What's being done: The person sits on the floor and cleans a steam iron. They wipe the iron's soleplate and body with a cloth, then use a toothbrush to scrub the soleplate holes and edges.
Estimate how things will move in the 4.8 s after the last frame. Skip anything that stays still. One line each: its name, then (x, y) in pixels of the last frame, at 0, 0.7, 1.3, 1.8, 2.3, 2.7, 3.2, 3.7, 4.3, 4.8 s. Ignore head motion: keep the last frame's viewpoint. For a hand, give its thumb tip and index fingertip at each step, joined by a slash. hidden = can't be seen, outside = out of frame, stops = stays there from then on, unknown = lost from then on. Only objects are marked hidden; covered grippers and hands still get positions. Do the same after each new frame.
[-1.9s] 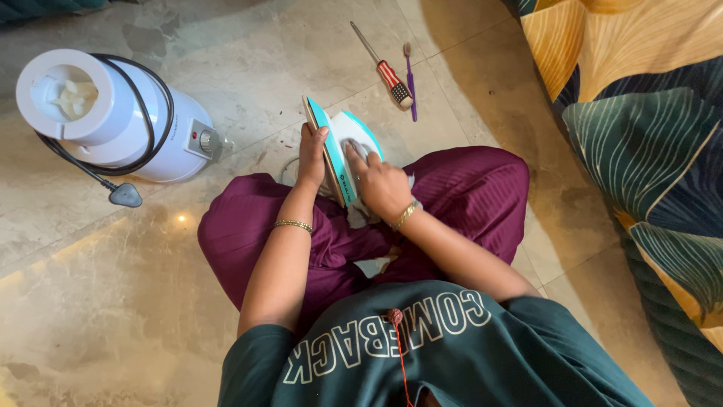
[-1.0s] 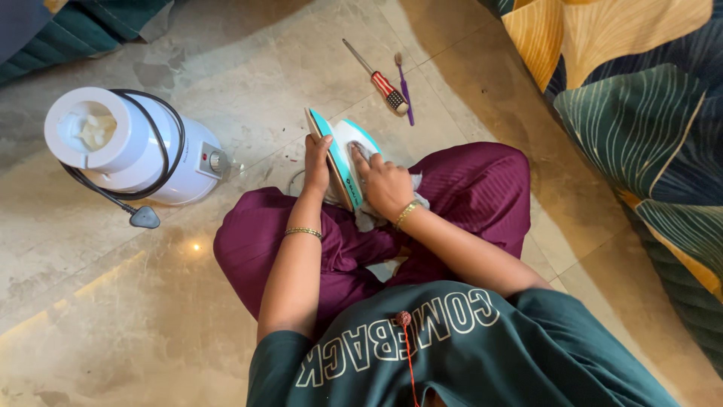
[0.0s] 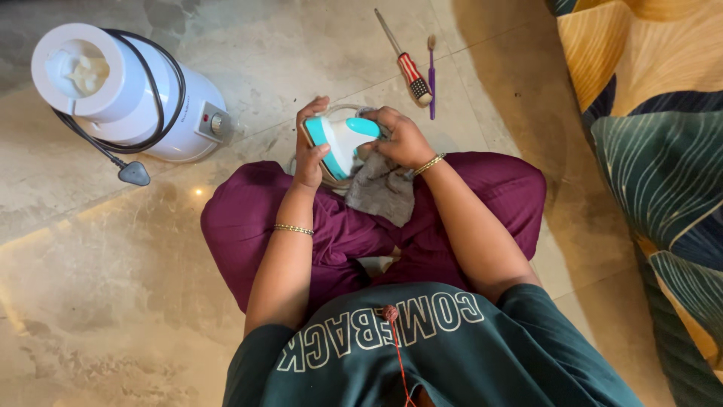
white and turquoise iron: (339, 141) (328, 129) (314, 140) (324, 143) (327, 150) (326, 153) (329, 146) (325, 144) (332, 152) (334, 160)
grey cloth: (382, 187) (367, 181) (346, 146) (359, 170) (354, 173) (345, 164) (363, 166) (366, 179) (481, 125) (454, 143)
left hand: (327, 146)/(321, 104) (287, 122)/(309, 95) (262, 118)/(287, 108) (276, 120)/(303, 115) (299, 118)/(325, 119) (291, 114)/(326, 122) (280, 111)/(317, 116) (272, 108)/(304, 115) (263, 115)/(297, 120) (267, 116)/(301, 128)
right hand: (373, 147)/(363, 116) (359, 148)/(357, 121) (349, 135)/(341, 120) (357, 135)/(342, 125) (349, 141)/(334, 133) (341, 141)/(321, 129) (363, 132)/(350, 114) (364, 137)/(354, 124) (493, 72)/(490, 63) (442, 86)/(441, 86)

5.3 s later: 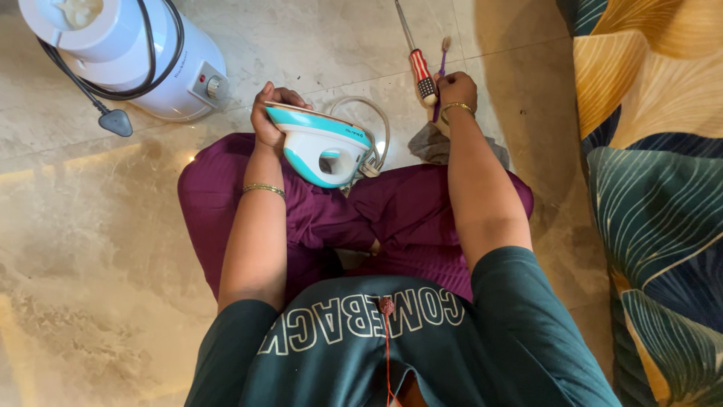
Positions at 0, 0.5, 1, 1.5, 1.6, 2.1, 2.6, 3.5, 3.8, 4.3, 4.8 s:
purple toothbrush: (441, 77) (451, 71) (401, 40) (375, 127) (377, 128) (379, 136) (378, 140) (320, 120) (329, 120) (327, 121) (355, 128)
left hand: (266, 84)/(292, 105) (267, 83)/(291, 102) (268, 86)/(292, 104) (275, 95)/(298, 114) (276, 95)/(298, 115) (279, 93)/(295, 113) (277, 90)/(293, 111) (285, 93)/(302, 114) (281, 92)/(300, 113) stops
right hand: (437, 77)/(445, 83) (449, 80)/(456, 83) (410, 53)/(409, 50) (383, 135)/(379, 130) (386, 137)/(382, 131) (387, 142)/(381, 141) (383, 147)/(382, 147) (334, 129)/(341, 127) (344, 128)/(352, 128) (339, 127)/(346, 129) (362, 134)/(368, 140)

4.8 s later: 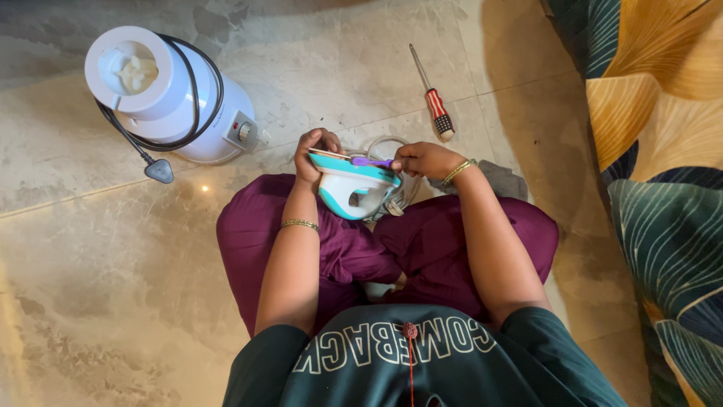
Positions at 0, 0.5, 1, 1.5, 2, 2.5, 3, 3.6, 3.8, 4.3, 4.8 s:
purple toothbrush: (391, 164) (422, 170) (388, 160) (394, 160) (388, 161) (380, 151) (381, 149) (376, 151) (386, 154) (401, 160) (412, 166)
left hand: (315, 131)/(328, 150) (314, 130)/(327, 147) (318, 129)/(329, 147) (318, 130)/(331, 148) (313, 128)/(327, 145) (303, 126)/(319, 139) (298, 125)/(314, 135) (304, 126)/(319, 140) (305, 126)/(320, 138) (314, 124)/(327, 138) (325, 126)/(336, 142)
right hand: (394, 168)/(399, 173) (423, 171)/(427, 173) (390, 163)/(393, 165) (394, 162)/(398, 164) (388, 162)/(395, 174) (381, 153)/(385, 165) (382, 153)/(388, 161) (377, 156)/(383, 157) (387, 158)/(393, 161) (399, 162)/(401, 172) (410, 168)/(411, 172)

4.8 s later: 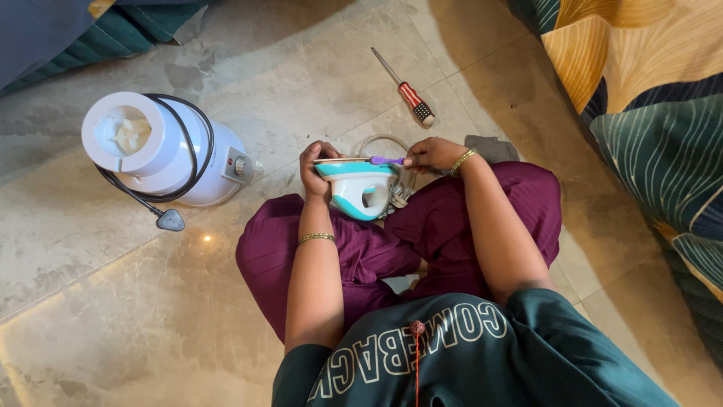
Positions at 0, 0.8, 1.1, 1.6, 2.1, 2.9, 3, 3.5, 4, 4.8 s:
purple toothbrush: (406, 162) (383, 162) (383, 156) (372, 158) (382, 178) (381, 165) (381, 162) (362, 150) stops
left hand: (314, 145)/(328, 157) (314, 146)/(329, 158) (314, 147)/(329, 158) (311, 146)/(326, 157) (291, 145)/(306, 152) (290, 149)/(305, 156) (291, 147)/(305, 154) (295, 154)/(308, 147) (296, 157)/(312, 151) (325, 147)/(326, 142)
right hand: (404, 163)/(406, 168) (386, 162)/(384, 174) (384, 159)/(385, 163) (373, 165)/(380, 155) (381, 181)/(377, 186) (396, 169)/(396, 163) (393, 166)/(393, 163) (376, 162)/(383, 156) (377, 164)/(384, 158) (379, 157)/(380, 151)

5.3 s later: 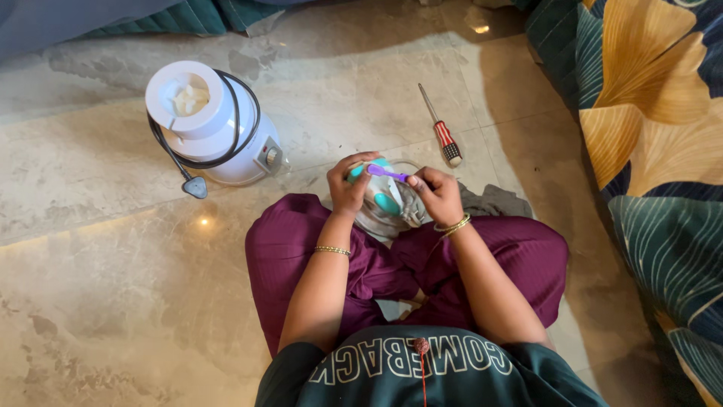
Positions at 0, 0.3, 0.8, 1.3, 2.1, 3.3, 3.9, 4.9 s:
white and turquoise iron: (377, 190) (376, 198) (374, 202) (377, 201) (369, 198) (361, 186) (359, 186) (363, 193)
left hand: (372, 166)/(372, 157) (380, 180)/(382, 160) (373, 182)/(378, 150) (368, 179)/(373, 149) (343, 161)/(357, 153) (313, 145)/(329, 142) (314, 146)/(329, 143) (333, 151)/(350, 147)
right hand: (410, 180)/(414, 184) (412, 174)/(421, 182) (401, 184)/(407, 181) (396, 183)/(402, 180) (392, 185)/(400, 186) (411, 171)/(405, 188) (397, 183)/(399, 201) (403, 179)/(404, 190)

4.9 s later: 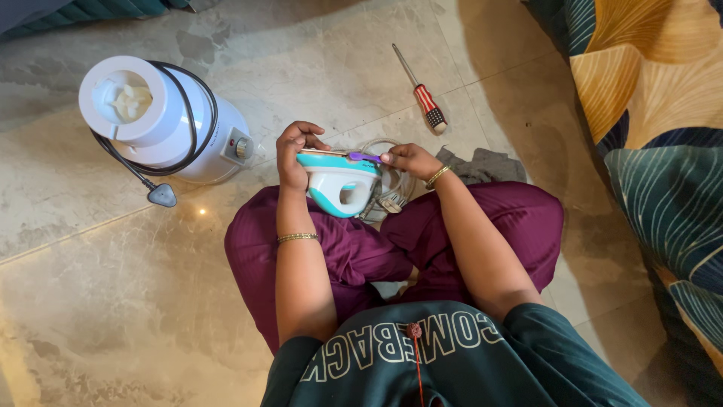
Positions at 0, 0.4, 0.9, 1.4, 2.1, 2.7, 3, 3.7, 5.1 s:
white and turquoise iron: (339, 181) (336, 174) (331, 165) (331, 169) (330, 181) (337, 181) (333, 179) (339, 176) (331, 160)
purple toothbrush: (380, 159) (375, 154) (379, 148) (375, 152) (359, 161) (356, 161) (370, 162) (394, 165) (391, 152)
left hand: (300, 141)/(318, 133) (281, 137)/(299, 129) (269, 127)/(289, 124) (272, 128)/(292, 127) (290, 134)/(308, 137) (303, 135)/(320, 139) (295, 134)/(313, 136) (293, 129)/(310, 131) (266, 128)/(281, 125)
right hand: (383, 158)/(386, 168) (380, 155)/(383, 165) (383, 150)/(389, 156) (378, 155)/(386, 161) (364, 163)/(372, 168) (372, 167)/(378, 166) (381, 168)/(389, 167) (400, 170)/(411, 174) (396, 158)/(410, 170)

